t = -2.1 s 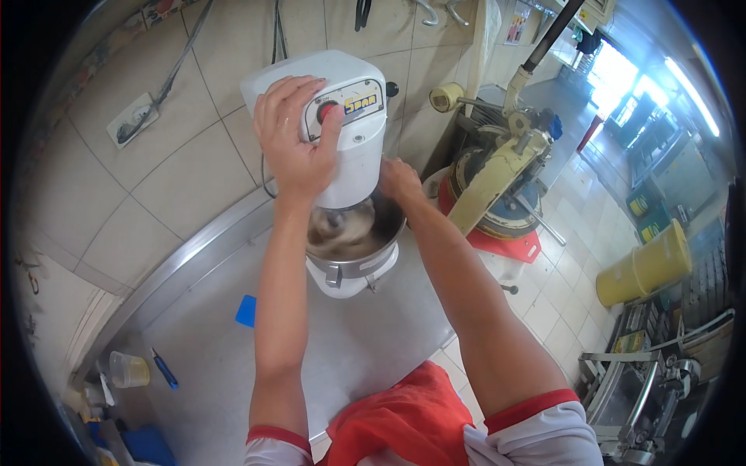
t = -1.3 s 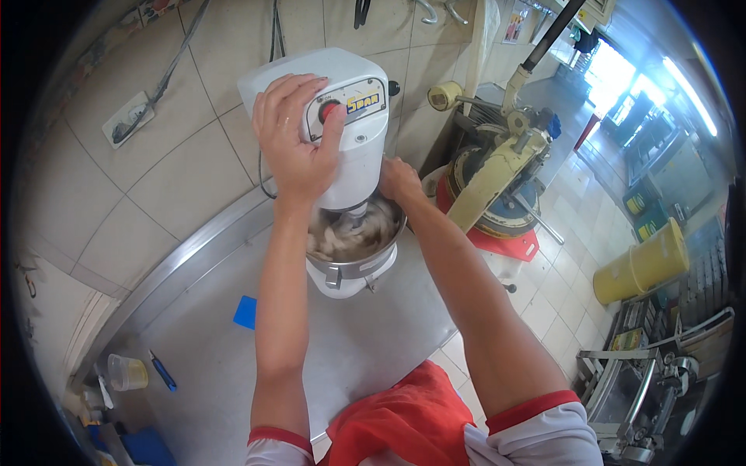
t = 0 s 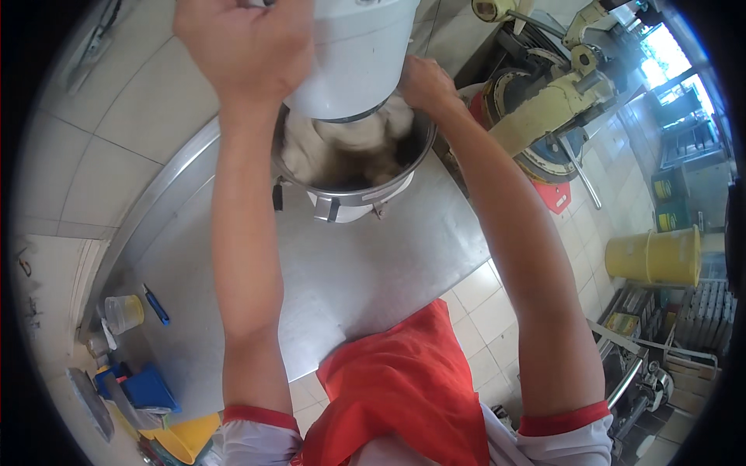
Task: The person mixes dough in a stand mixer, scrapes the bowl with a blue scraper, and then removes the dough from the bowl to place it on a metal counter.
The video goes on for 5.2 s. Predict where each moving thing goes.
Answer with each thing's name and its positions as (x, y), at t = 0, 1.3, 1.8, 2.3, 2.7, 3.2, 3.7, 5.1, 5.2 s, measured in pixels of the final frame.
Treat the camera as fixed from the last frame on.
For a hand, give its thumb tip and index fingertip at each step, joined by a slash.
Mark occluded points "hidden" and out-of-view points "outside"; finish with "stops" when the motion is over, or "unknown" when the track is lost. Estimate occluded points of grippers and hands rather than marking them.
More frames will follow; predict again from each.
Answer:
steel mixing bowl: (353, 155) (355, 156) (352, 159) (351, 154) (376, 134) (368, 151) (364, 155) stops
right hand: (392, 71)/(402, 72) (391, 74)/(404, 72) (388, 74)/(401, 70) (390, 76)/(395, 72) (405, 80)/(409, 59) (407, 79)/(408, 74) (403, 75)/(403, 64) stops

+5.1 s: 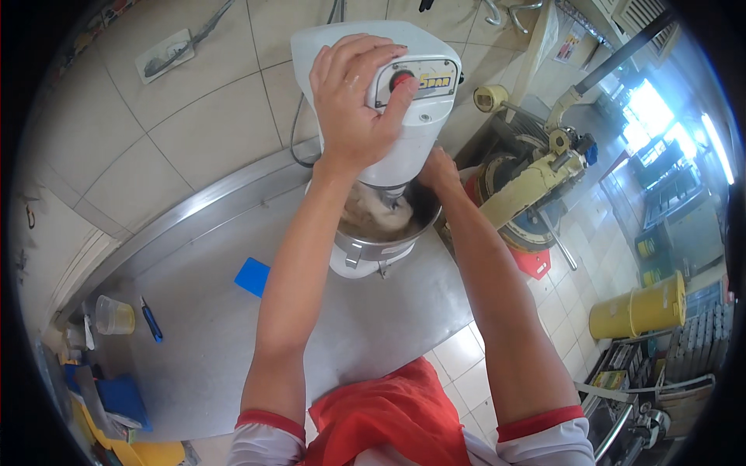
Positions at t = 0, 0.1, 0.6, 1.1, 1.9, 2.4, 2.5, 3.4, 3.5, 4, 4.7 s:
pale lumpy dough: (378, 214) (378, 214) (378, 214) (378, 214) (378, 216) (380, 191) (364, 193) (375, 209) (365, 209) (373, 208) (382, 213)
left hand: (413, 83)/(398, 56) (412, 84)/(396, 56) (399, 84)/(387, 55) (397, 84)/(378, 58) (411, 79)/(391, 53) (440, 79)/(422, 51) (421, 85)/(404, 57) (423, 86)/(406, 58) (411, 86)/(393, 58) (428, 90)/(410, 62) (410, 84)/(398, 57)
right hand: (419, 158)/(420, 149) (418, 158)/(419, 150) (411, 162)/(414, 151) (390, 201)/(393, 189) (401, 213)/(386, 185) (403, 219)/(400, 214) (392, 228)/(385, 222) (377, 222)/(371, 211) (387, 230)/(376, 219) (385, 189)/(375, 168) (417, 172)/(416, 142)

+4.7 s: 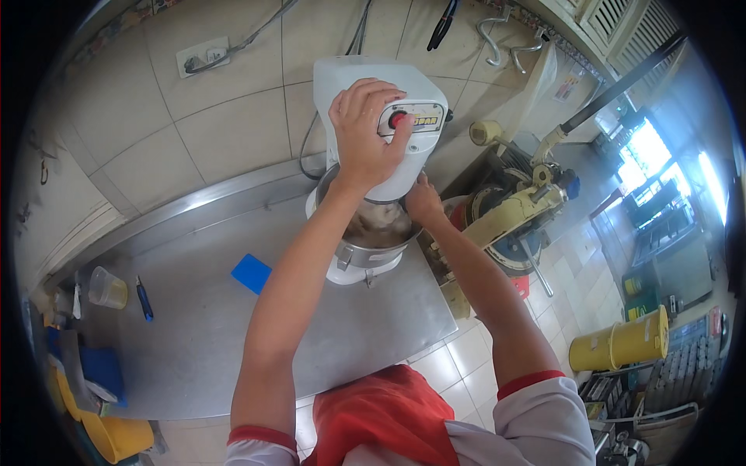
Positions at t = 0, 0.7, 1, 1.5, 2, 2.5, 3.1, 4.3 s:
left hand: (411, 121)/(404, 99) (411, 121)/(403, 100) (414, 122)/(406, 98) (414, 124)/(405, 100) (414, 124)/(406, 101) (417, 124)/(407, 101) (382, 129)/(361, 104) (399, 125)/(376, 96)
right hand: (412, 194)/(414, 167) (415, 196)/(413, 172) (416, 196)/(415, 172) (418, 199)/(417, 183) (416, 198)/(415, 186) (413, 198)/(418, 177) (400, 204)/(395, 169) (370, 153)/(370, 149)

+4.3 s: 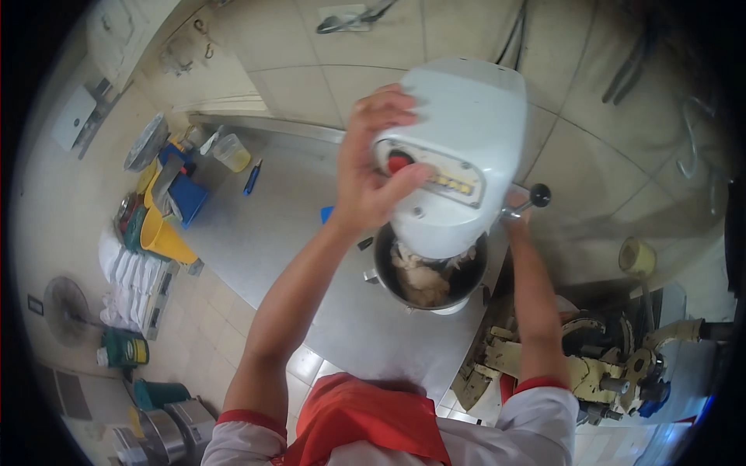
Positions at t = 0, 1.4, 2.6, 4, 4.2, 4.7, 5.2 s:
pale lumpy dough: (424, 275) (426, 261) (427, 249) (427, 265) (429, 261) (419, 265) (419, 265)
left hand: (428, 170)/(407, 118) (434, 234)/(451, 223) (438, 231)/(449, 230) (415, 248)/(425, 245) (411, 243)/(420, 240) (369, 245)/(375, 248) (375, 191)/(376, 191)
right hand: (499, 190)/(502, 186) (451, 273)/(462, 267) (411, 282)/(408, 272) (419, 296)/(421, 291) (438, 265)/(448, 264) (462, 321)/(467, 315) (472, 265)/(494, 251)

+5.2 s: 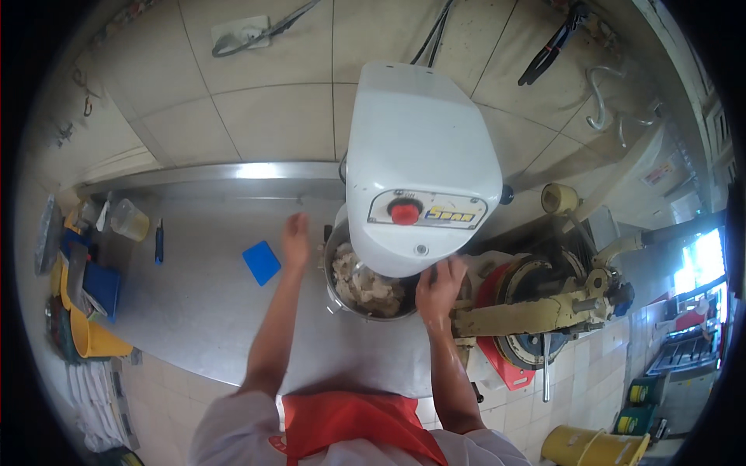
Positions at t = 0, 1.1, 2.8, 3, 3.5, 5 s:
steel mixing bowl: (373, 277) (373, 277) (384, 264) (386, 266) (386, 267) (381, 274)
pale lumpy dough: (368, 284) (368, 284) (368, 284) (368, 284) (368, 284) (383, 276)
metal mixer beater: (362, 275) (366, 247) (382, 260) stops
left hand: (303, 215)/(302, 214) (367, 261)/(367, 250) (356, 284)/(356, 304) (358, 281)/(357, 298) (349, 277)/(347, 286) (326, 271)/(329, 282)
right hand: (430, 259)/(446, 240) (437, 242)/(435, 236) (431, 293)/(434, 290) (432, 290)/(437, 289) (470, 244)/(472, 241) (433, 231)/(434, 229)

